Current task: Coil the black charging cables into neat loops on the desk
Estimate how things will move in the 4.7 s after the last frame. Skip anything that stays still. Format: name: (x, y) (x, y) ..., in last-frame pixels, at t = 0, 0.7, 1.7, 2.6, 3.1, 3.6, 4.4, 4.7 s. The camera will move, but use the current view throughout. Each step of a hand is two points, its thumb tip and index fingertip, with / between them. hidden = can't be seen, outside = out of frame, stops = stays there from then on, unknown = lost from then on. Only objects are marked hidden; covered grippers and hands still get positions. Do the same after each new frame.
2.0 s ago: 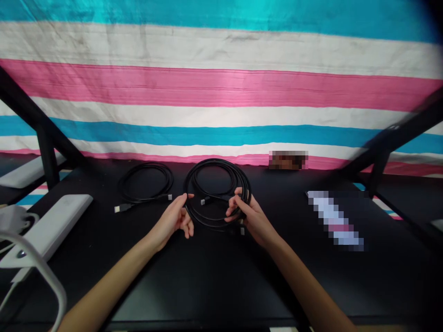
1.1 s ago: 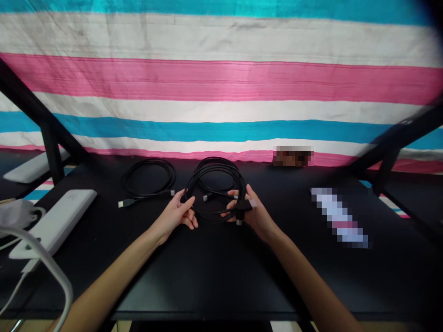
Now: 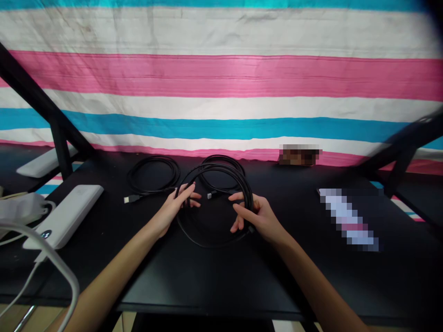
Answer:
black coiled charging cable: (215, 205) (208, 223) (218, 237) (220, 228) (229, 201) (219, 201) (224, 184) (231, 181)
left hand: (194, 185)/(197, 184) (190, 181)/(194, 195) (203, 203)/(209, 187) (206, 200)/(208, 196) (218, 218)/(220, 221) (198, 189)/(199, 197) (208, 203)/(221, 217) (207, 199)/(218, 233)
right hand: (234, 205)/(227, 199) (234, 199)/(224, 195) (231, 202)/(224, 187) (238, 194)/(240, 205) (256, 183)/(253, 192) (236, 194)/(235, 192) (257, 182)/(250, 190) (265, 183)/(256, 191)

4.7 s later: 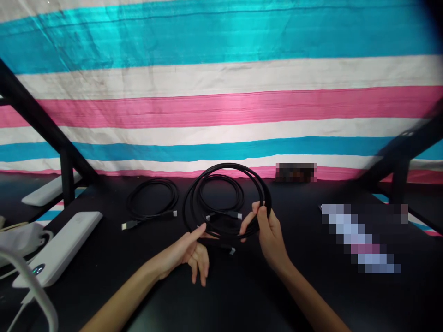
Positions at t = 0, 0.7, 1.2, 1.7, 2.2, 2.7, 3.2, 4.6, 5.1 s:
black coiled charging cable: (227, 204) (216, 207) (215, 205) (219, 203) (219, 194) stops
black coiled charging cable: (152, 199) (152, 199) (152, 199) (152, 199) (152, 199) (152, 199) (152, 211) (213, 226) (215, 221)
left hand: (204, 223)/(217, 261) (204, 220)/(209, 231) (196, 216)/(204, 228) (200, 209)/(204, 218) (210, 197)/(211, 203) (197, 203)/(197, 202) (178, 209)/(173, 215) (184, 209)/(185, 204) (186, 204)/(182, 219)
right hand: (259, 205)/(252, 212) (235, 212)/(235, 220) (230, 219)/(230, 219) (239, 208)/(236, 213) (246, 206)/(242, 201) (246, 208)/(241, 204) (246, 208)/(242, 207) (236, 213)/(231, 200) (247, 206)/(238, 198)

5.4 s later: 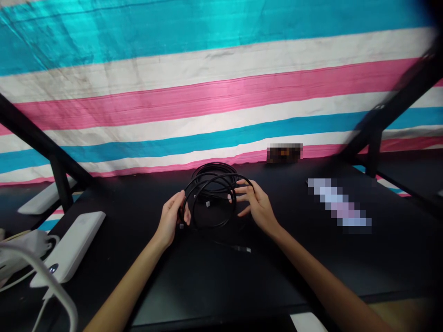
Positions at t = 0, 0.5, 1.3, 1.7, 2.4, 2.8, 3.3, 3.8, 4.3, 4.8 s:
black coiled charging cable: (216, 203) (217, 197) (220, 198) (221, 201) (214, 207) (212, 207) (212, 207) (211, 212) (214, 216) (221, 222)
left hand: (185, 191)/(185, 209) (167, 186)/(171, 199) (163, 186)/(168, 197) (146, 186)/(158, 199) (162, 188)/(166, 188) (166, 190)/(165, 194) (163, 189)/(168, 189) (169, 192)/(176, 192) (180, 199)/(186, 198) (198, 210)/(211, 211)
right hand: (246, 185)/(237, 182) (263, 178)/(255, 179) (280, 173)/(274, 177) (288, 171)/(280, 177) (273, 179)/(260, 189) (261, 182)/(254, 194) (256, 184)/(253, 191) (235, 205)/(231, 192) (234, 204)/(230, 192) (235, 203)/(236, 209)

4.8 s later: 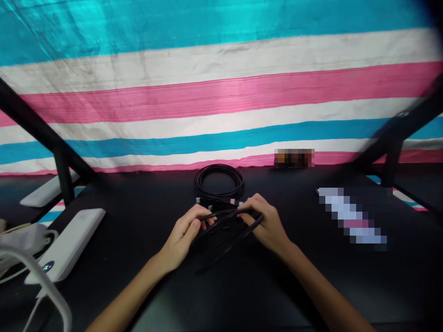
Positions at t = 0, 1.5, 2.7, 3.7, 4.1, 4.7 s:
black coiled charging cable: (226, 232) (227, 219) (211, 208) (212, 200) (215, 204) (227, 225)
left hand: (201, 216)/(214, 218) (201, 216)/(201, 211) (186, 195)/(186, 214) (203, 213)/(211, 215) (215, 228)/(219, 240) (216, 228)/(218, 241)
right hand: (240, 210)/(240, 217) (251, 193)/(251, 214) (231, 209)/(231, 224) (238, 204)/(230, 207) (236, 206)/(229, 209) (250, 191)/(236, 188)

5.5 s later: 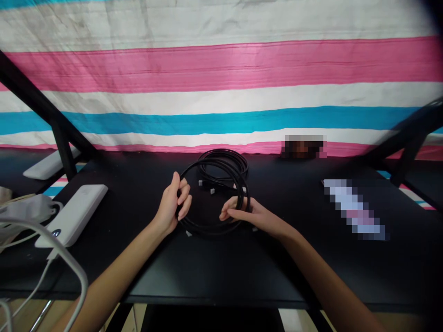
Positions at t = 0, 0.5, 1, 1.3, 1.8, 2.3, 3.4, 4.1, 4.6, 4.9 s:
black coiled charging cable: (213, 196) (214, 193) (218, 199) (215, 205) (218, 202) (235, 176) (224, 160) stops
left hand: (181, 171)/(182, 193) (185, 173)/(192, 185) (190, 176)/(202, 186) (195, 184)/(199, 169) (183, 175)/(200, 171) (203, 192)/(222, 208) (200, 187)/(205, 185) (186, 183)/(188, 184) stops
right hand: (226, 210)/(222, 213) (226, 204)/(231, 217) (233, 196)/(244, 218) (232, 197)/(240, 215) (242, 191)/(235, 190) (254, 172)/(248, 171) (248, 171)/(247, 166) (252, 183)/(252, 184) stops

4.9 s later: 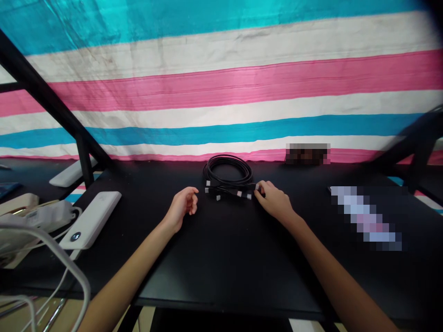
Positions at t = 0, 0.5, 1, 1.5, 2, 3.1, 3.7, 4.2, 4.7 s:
black coiled charging cable: (228, 172) (228, 172) (228, 172) (230, 174) (203, 179) (149, 178) (152, 176) stops
black coiled charging cable: (228, 168) (228, 168) (228, 168) (231, 170) (203, 174) (149, 174) (152, 172) (152, 170) (121, 160)
black coiled charging cable: (228, 175) (228, 175) (228, 175) (231, 177) (204, 182) (151, 182) (153, 179) stops
left hand: (196, 191)/(198, 192) (192, 190)/(195, 191) (191, 189)/(196, 191) (237, 204)/(234, 181) (201, 201)/(200, 189) (174, 177)/(167, 179) (172, 181)/(165, 177) (171, 175)/(165, 180) (115, 156)/(117, 156)

